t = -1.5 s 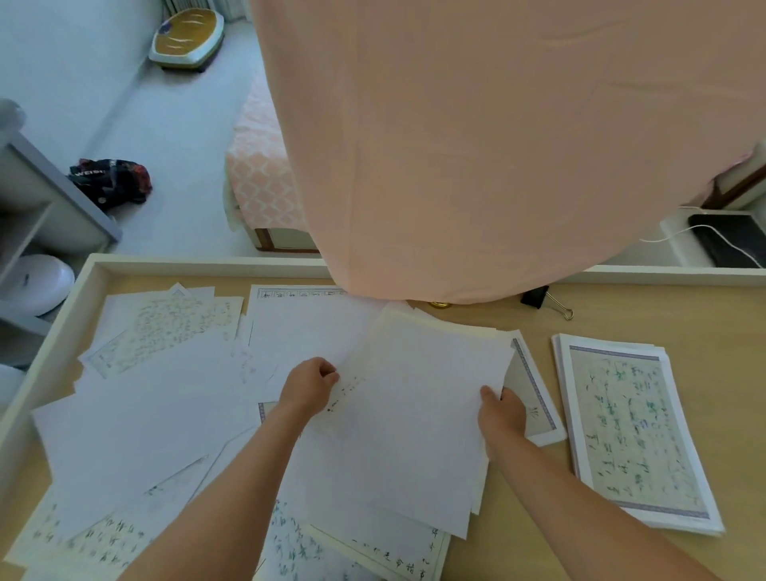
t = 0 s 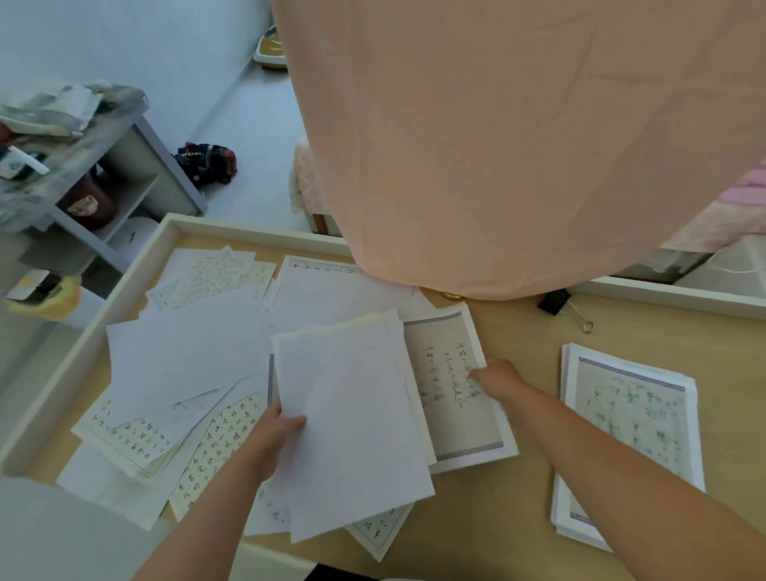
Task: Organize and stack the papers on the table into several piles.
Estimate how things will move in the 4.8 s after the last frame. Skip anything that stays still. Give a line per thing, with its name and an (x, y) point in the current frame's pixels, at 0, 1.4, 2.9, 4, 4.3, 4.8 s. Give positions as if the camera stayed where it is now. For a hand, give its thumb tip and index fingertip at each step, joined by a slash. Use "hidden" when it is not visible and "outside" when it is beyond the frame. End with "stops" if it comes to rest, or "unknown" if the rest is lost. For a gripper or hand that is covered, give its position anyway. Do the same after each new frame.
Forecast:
bundle of blank-backed white sheets: (351, 422) (383, 427) (392, 471) (395, 465) (386, 546) (369, 450)
left hand: (304, 421)/(305, 402) (300, 404)/(305, 415) (322, 465)/(314, 446) (376, 425)/(368, 400) (285, 356)/(337, 371) (334, 464)/(312, 451)
right hand: (468, 374)/(470, 375) (479, 400)/(469, 409) (505, 386)/(495, 410) (486, 320)/(488, 315) (447, 372)/(458, 356) (420, 418)/(416, 383)

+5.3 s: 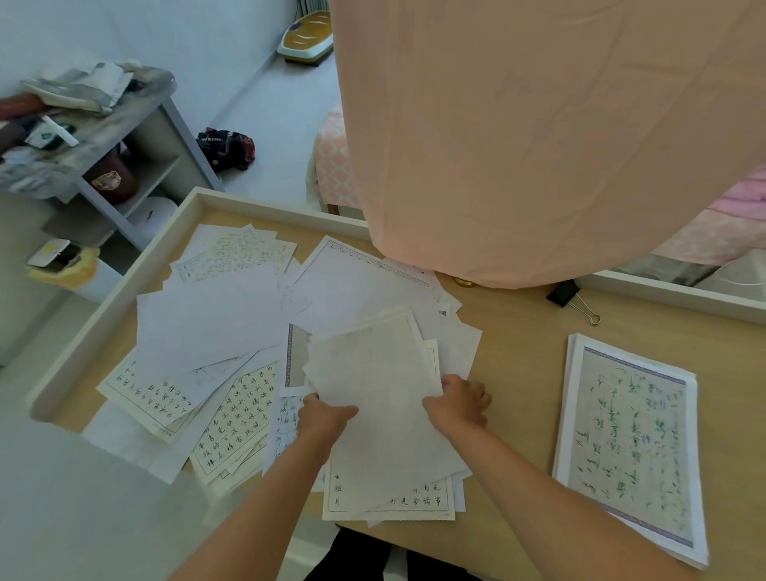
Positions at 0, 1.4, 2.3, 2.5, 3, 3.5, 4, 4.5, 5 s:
bundle of blank-backed white sheets: (383, 410) (422, 401) (457, 456) (471, 464) (510, 458) (460, 430) (465, 436) (494, 423) (546, 368)
left hand: (359, 408)/(325, 400) (358, 411)/(359, 409) (396, 450)/(398, 433) (403, 452)/(401, 432) (397, 384)/(397, 382) (343, 358)/(344, 342) (400, 424)/(401, 414) (445, 373)/(417, 348) (470, 336)/(454, 326)
right hand: (432, 403)/(440, 385) (483, 410)/(494, 386) (492, 414)/(496, 404) (498, 431)/(498, 425) (538, 440)/(532, 414) (513, 428)/(524, 412) (519, 400)/(524, 416) (538, 429)/(539, 406) (562, 390)/(576, 373)

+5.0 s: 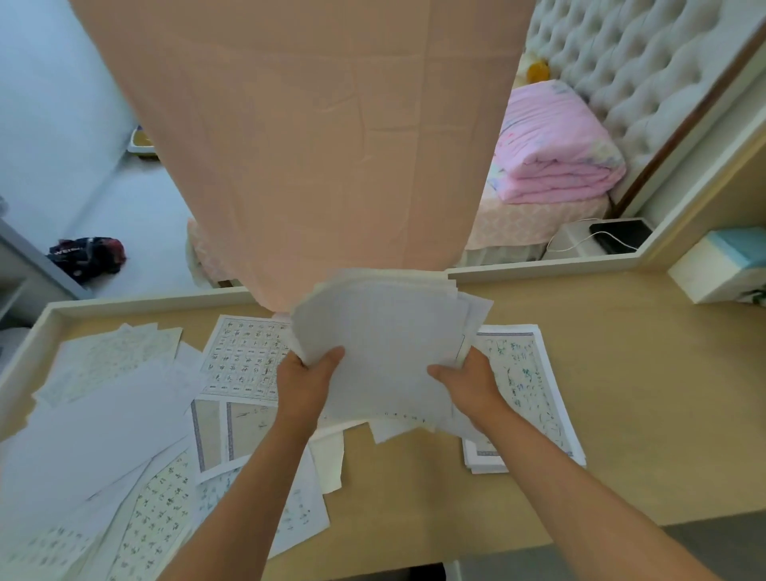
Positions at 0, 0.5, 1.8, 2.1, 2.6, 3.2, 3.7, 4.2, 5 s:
bundle of blank-backed white sheets: (387, 350) (379, 380) (366, 345) (355, 331) (345, 353) (331, 370) (337, 370) (331, 370) (368, 363)
left hand: (342, 350)/(329, 347) (339, 351)/(316, 333) (335, 346)/(318, 320) (332, 322)/(337, 314) (279, 349)/(278, 339) (266, 346)/(263, 346) (280, 341)/(280, 340) (328, 340)/(333, 336) (341, 383)/(333, 361)
right hand: (429, 368)/(433, 350) (419, 360)/(428, 335) (410, 351)/(410, 319) (408, 312)/(425, 258) (408, 325)/(405, 314) (404, 372)/(408, 349) (407, 363)/(409, 351) (397, 344)/(401, 321) (409, 393)/(440, 363)

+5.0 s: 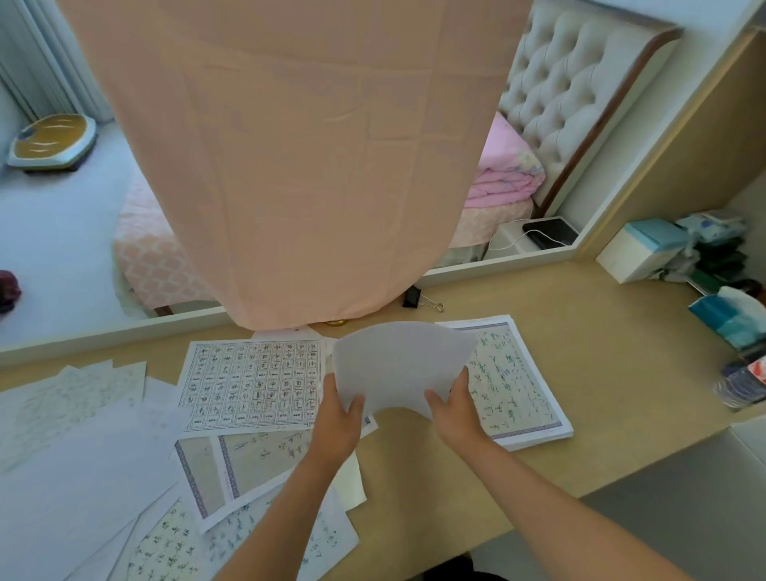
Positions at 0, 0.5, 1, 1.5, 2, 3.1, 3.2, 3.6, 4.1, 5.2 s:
bundle of blank-backed white sheets: (397, 365) (514, 355) (555, 351) (559, 352) (560, 350) (430, 358) stops
sheet with dense black print: (251, 386) (251, 386) (251, 386) (251, 386) (251, 386) (158, 379) (163, 378) (167, 376) (155, 391) (247, 436)
left hand: (360, 392)/(346, 372) (431, 362)/(421, 348) (485, 392)/(465, 386) (495, 392)/(460, 392) (478, 381)/(439, 365) (206, 473)/(168, 469) (207, 476)/(168, 474) (222, 459)/(211, 458) (202, 474)/(202, 458) (198, 480)/(185, 476)
right hand: (428, 391)/(450, 358) (512, 352)/(500, 341) (540, 359)/(526, 346) (552, 366)/(546, 352) (533, 366)/(524, 345) (277, 434)/(268, 424) (274, 417)/(269, 396) (264, 445)/(263, 394) (285, 381)/(285, 379) (305, 395)/(307, 394)

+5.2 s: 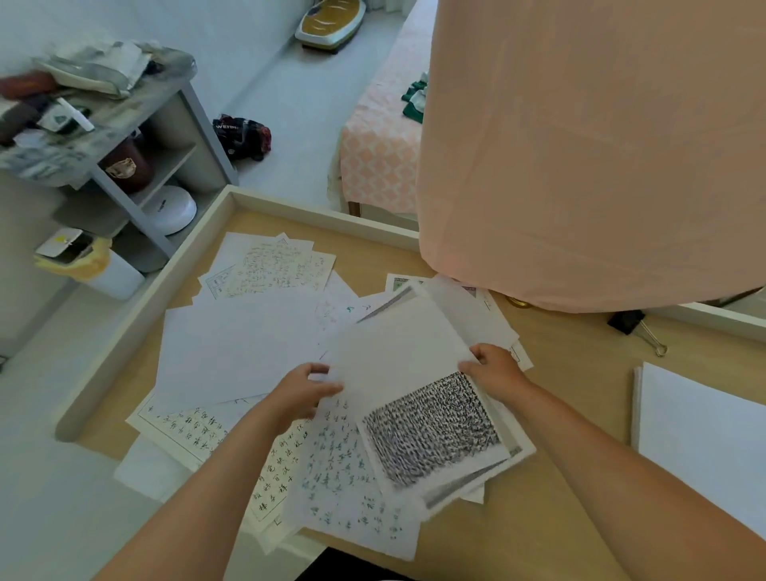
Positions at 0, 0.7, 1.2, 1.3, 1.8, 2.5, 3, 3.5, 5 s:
sheet with dense black print: (416, 401) (374, 404) (449, 379) (456, 378) (444, 378) (382, 373) (376, 361) stops
bundle of faintly handwritten sheets: (239, 347) (239, 347) (239, 347) (239, 347) (239, 347) (239, 343) (255, 352) (229, 344) (312, 421)
left hand: (342, 385)/(334, 373) (341, 393)/(333, 369) (368, 349)/(354, 318) (377, 352)/(357, 319) (382, 390)/(396, 389) (309, 379)/(292, 340) (251, 416)/(261, 383) (173, 347)/(183, 330) (226, 418)/(244, 432)
right hand: (459, 364)/(460, 364) (422, 394)/(439, 367) (491, 389)/(490, 379) (505, 394)/(505, 385) (491, 391)/(494, 372) (426, 375)/(439, 354) (345, 404)/(332, 356) (314, 368)/(329, 331) (343, 388)/(341, 369)

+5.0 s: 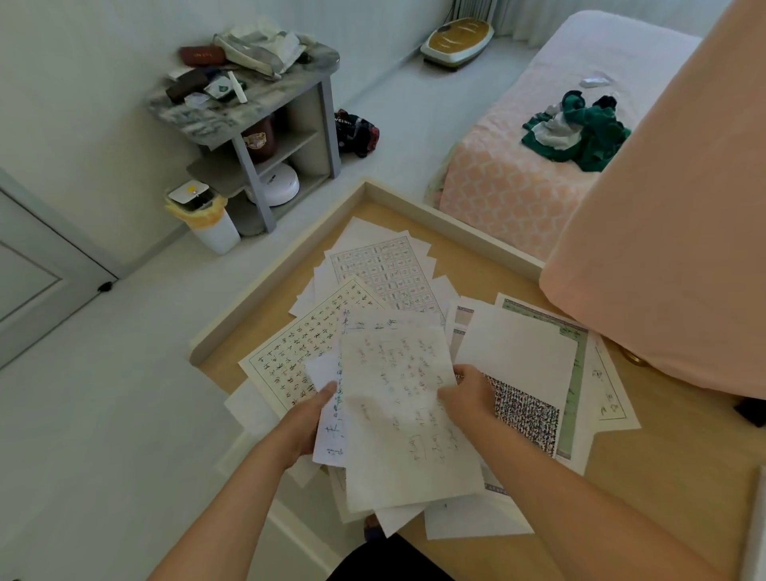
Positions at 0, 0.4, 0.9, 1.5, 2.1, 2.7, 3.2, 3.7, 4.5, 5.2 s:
bundle of faintly handwritten sheets: (401, 413) (384, 406) (412, 420) (505, 406) (502, 407) (634, 480) (650, 457) stops
cream calligraphy grid sheet: (302, 350) (302, 350) (302, 350) (302, 350) (302, 350) (302, 350) (302, 350) (353, 374) (415, 384) (438, 341)
blank off-white sheet: hidden hidden hidden hidden hidden hidden hidden hidden (343, 431) (361, 374)
left hand: (340, 386)/(347, 404) (333, 402)/(332, 392) (370, 393)/(363, 367) (451, 381)/(419, 346) (463, 379)/(461, 369) (505, 399)/(488, 354) (472, 396)/(467, 356) (337, 382)/(295, 341) (348, 354)/(330, 347) (329, 345)/(334, 335)
right hand: (447, 392)/(446, 373) (433, 399)/(453, 368) (453, 397)/(449, 372) (551, 408)/(562, 392) (535, 409)/(542, 401) (682, 493)/(713, 468) (563, 430)/(550, 408) (419, 386)/(425, 377) (430, 368)/(445, 363) (453, 307)/(472, 292)

